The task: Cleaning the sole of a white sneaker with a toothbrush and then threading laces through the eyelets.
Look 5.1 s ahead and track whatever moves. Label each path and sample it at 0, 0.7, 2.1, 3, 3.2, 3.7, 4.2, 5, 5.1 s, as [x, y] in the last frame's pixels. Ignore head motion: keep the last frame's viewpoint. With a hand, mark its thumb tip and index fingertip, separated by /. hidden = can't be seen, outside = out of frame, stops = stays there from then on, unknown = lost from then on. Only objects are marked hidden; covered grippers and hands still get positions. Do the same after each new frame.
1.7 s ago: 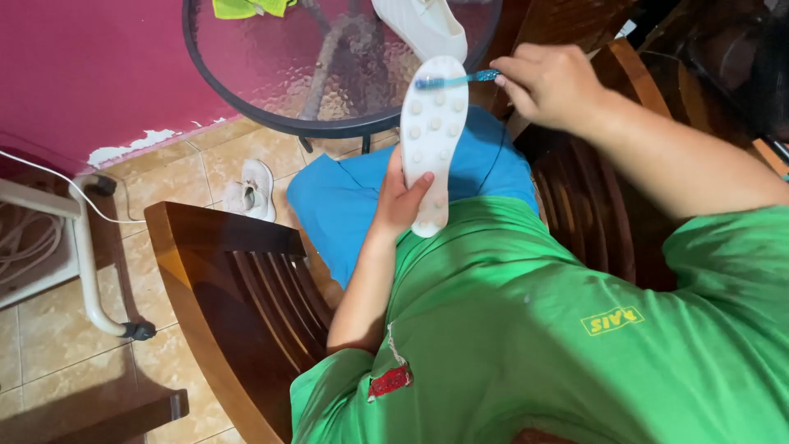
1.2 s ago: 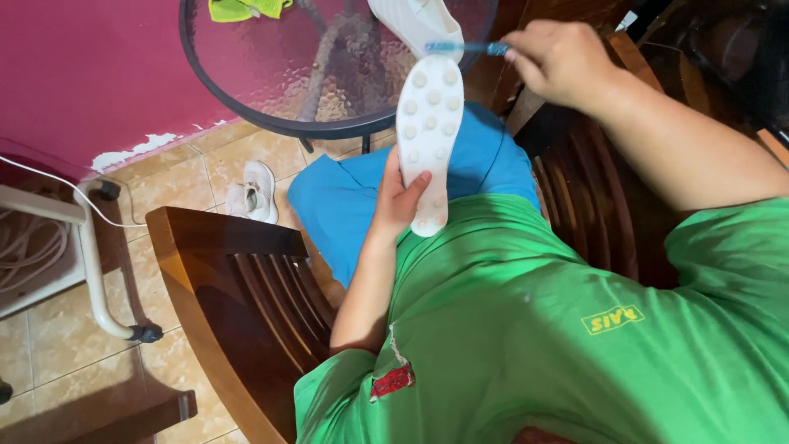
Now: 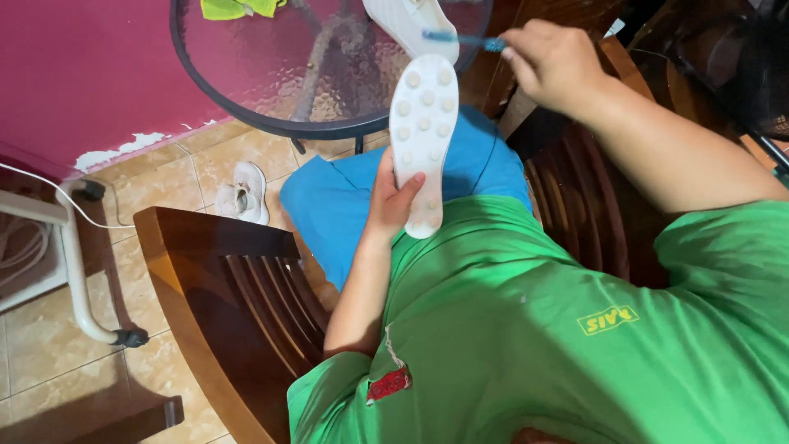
white sneaker: [422, 142] [417, 143] [406, 140] [413, 139] [415, 142] [418, 142] [416, 142] [404, 138] [403, 138]
blue toothbrush: [472, 41] [462, 78] hidden [454, 66] [447, 102] [442, 102] [452, 73] [457, 86] [457, 75]
left hand: [422, 171]/[412, 142] [415, 173]/[401, 142] [398, 163]/[388, 141] [405, 162]/[395, 141] [406, 165]/[397, 142] [410, 164]/[403, 144] [407, 164]/[399, 145] [396, 162]/[387, 142] [396, 161]/[384, 138]
right hand: [508, 50]/[501, 37] [500, 74]/[492, 62] unknown

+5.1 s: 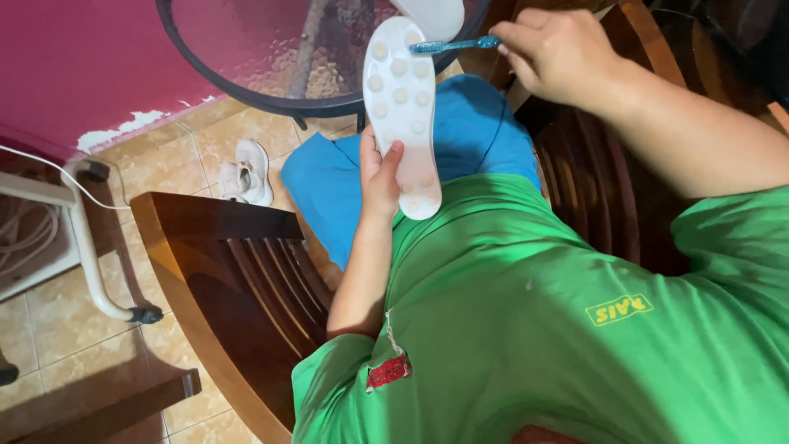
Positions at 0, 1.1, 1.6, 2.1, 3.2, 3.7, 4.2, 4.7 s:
blue toothbrush: [461, 44] [448, 88] [446, 73] [434, 98] [451, 70] [450, 77] [443, 102] [446, 95]
right hand: [506, 52]/[492, 39] [490, 77]/[474, 67] [483, 75]/[476, 66] [472, 94]/[465, 82] [489, 72]/[485, 62] [489, 77]/[481, 67] [482, 90]/[470, 80] [485, 84]/[474, 75]

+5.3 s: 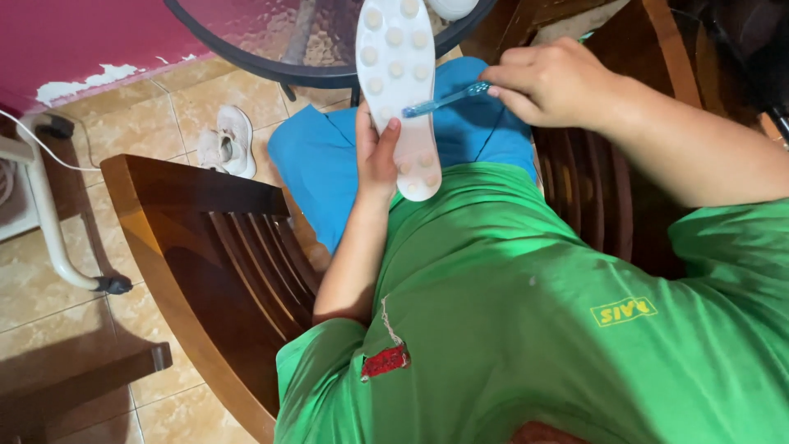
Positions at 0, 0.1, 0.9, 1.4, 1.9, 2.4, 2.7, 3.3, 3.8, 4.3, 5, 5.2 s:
white sneaker: [401, 92] [399, 91] [411, 95] [412, 94] [416, 94] [421, 94] [419, 94] [420, 92] [422, 98] [411, 91] [404, 88] [396, 87]
blue toothbrush: [451, 99] [453, 74] [434, 116] [435, 103] [444, 63] [439, 78] [442, 74] [445, 68] [451, 49] [454, 48] [455, 67] [457, 58]
left hand: [393, 121]/[379, 92] [392, 121]/[377, 92] [404, 123]/[389, 93] [402, 124]/[391, 95] [407, 124]/[396, 95] [408, 125]/[399, 94] [407, 123]/[399, 94] [407, 122]/[401, 92] [410, 124]/[404, 95] [401, 123]/[394, 95] [394, 121]/[384, 91] [387, 120]/[372, 88]
right hand: [495, 82]/[487, 71] [494, 74]/[488, 64] [474, 103]/[466, 93] [477, 93]/[468, 83] [485, 71]/[484, 62] [483, 76]/[480, 65] [485, 75]/[481, 63] [488, 70]/[486, 61] [494, 56]/[489, 42] [497, 58]/[493, 46] stops

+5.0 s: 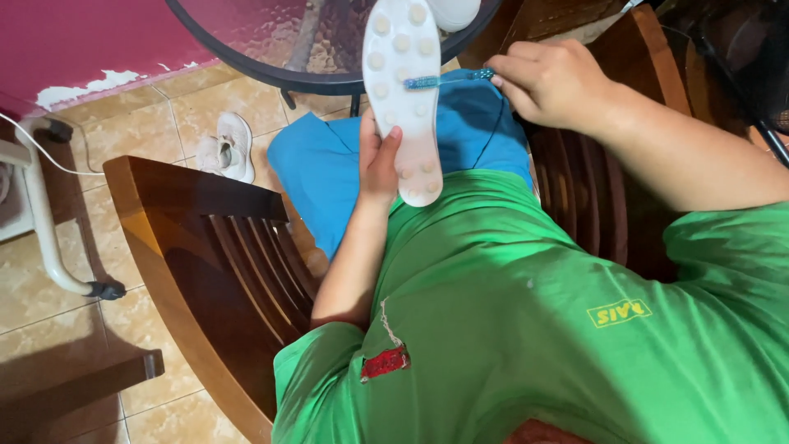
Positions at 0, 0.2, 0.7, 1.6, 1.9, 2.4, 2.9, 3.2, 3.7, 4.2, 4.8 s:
white sneaker: [406, 96] [398, 96] [395, 96] [399, 96] [404, 93] [419, 101] [427, 104] [428, 104] [427, 105] [417, 100] [411, 99]
blue toothbrush: [456, 76] [458, 69] [450, 79] [465, 52] [472, 33] [468, 33] [453, 66] [470, 26] [470, 24] [473, 33] [448, 77]
left hand: [395, 128]/[386, 99] [389, 127]/[375, 96] [388, 127]/[373, 95] [392, 127]/[378, 95] [396, 128]/[390, 101] [409, 131]/[402, 103] [414, 135]/[407, 105] [416, 135]/[407, 104] [413, 135]/[406, 106] [404, 131]/[398, 104] [399, 129]/[393, 105]
right hand: [499, 72]/[493, 63] [501, 67]/[494, 58] [491, 82]/[486, 74] [508, 54]/[498, 41] [513, 45]/[501, 32] [510, 48]/[502, 34] [498, 67]/[491, 56] [513, 45]/[507, 33] [514, 42]/[509, 32] [518, 42]/[511, 33] [490, 75]/[487, 65]

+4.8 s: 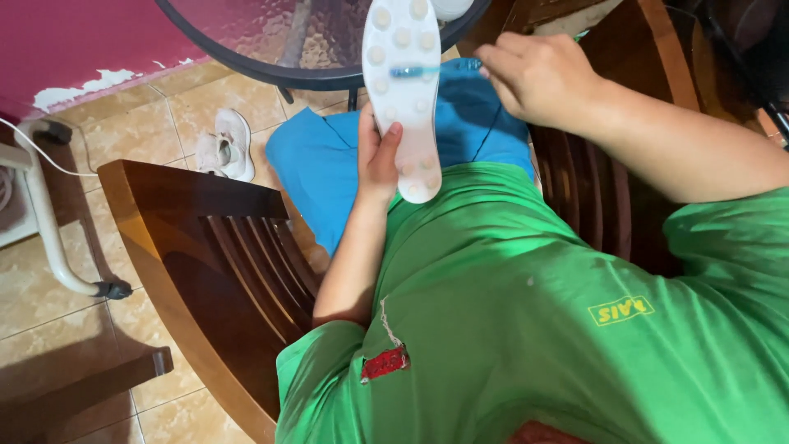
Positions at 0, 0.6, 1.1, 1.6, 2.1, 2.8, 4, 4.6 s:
white sneaker: [406, 91] [410, 92] [414, 95] [411, 95] [401, 93] [393, 91] [395, 90] [360, 86]
blue toothbrush: [443, 68] [431, 68] [433, 57] [452, 40] [460, 46] [450, 67] [431, 76] [435, 104]
left hand: [394, 123]/[388, 98] [400, 123]/[392, 94] [404, 124]/[396, 95] [401, 124]/[393, 93] [391, 123]/[385, 97] [384, 120]/[371, 90] [387, 120]/[376, 93] [357, 115]/[343, 88]
right hand: [486, 64]/[483, 54] [476, 74]/[471, 62] [478, 61]/[473, 51] [497, 44]/[492, 35] [509, 41]/[501, 31] [496, 56]/[487, 46] [474, 82]/[469, 72] [473, 103]/[463, 95]

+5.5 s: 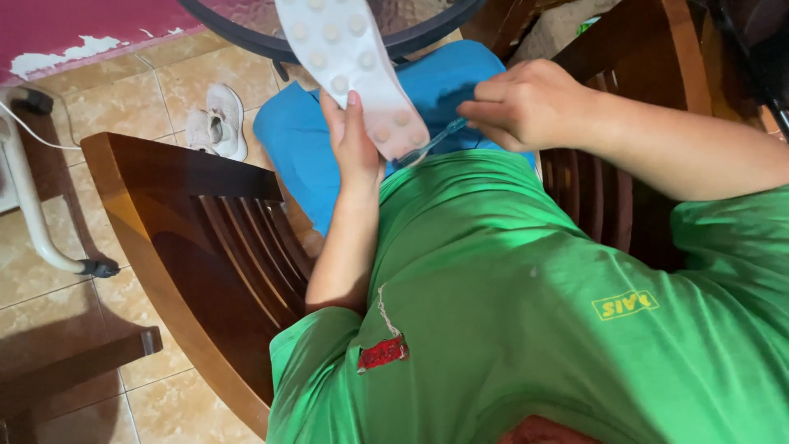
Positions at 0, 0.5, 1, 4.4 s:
white sneaker: [350, 62] [353, 63] [349, 62] outside
blue toothbrush: [438, 138] [438, 111] [448, 105] hidden
left hand: [351, 96]/[335, 70] [355, 96]/[340, 69] [348, 95]/[333, 69] [405, 14]/outside
right hand: [470, 123]/[463, 113] [478, 103]/[471, 94] [486, 92]/[475, 80] unknown

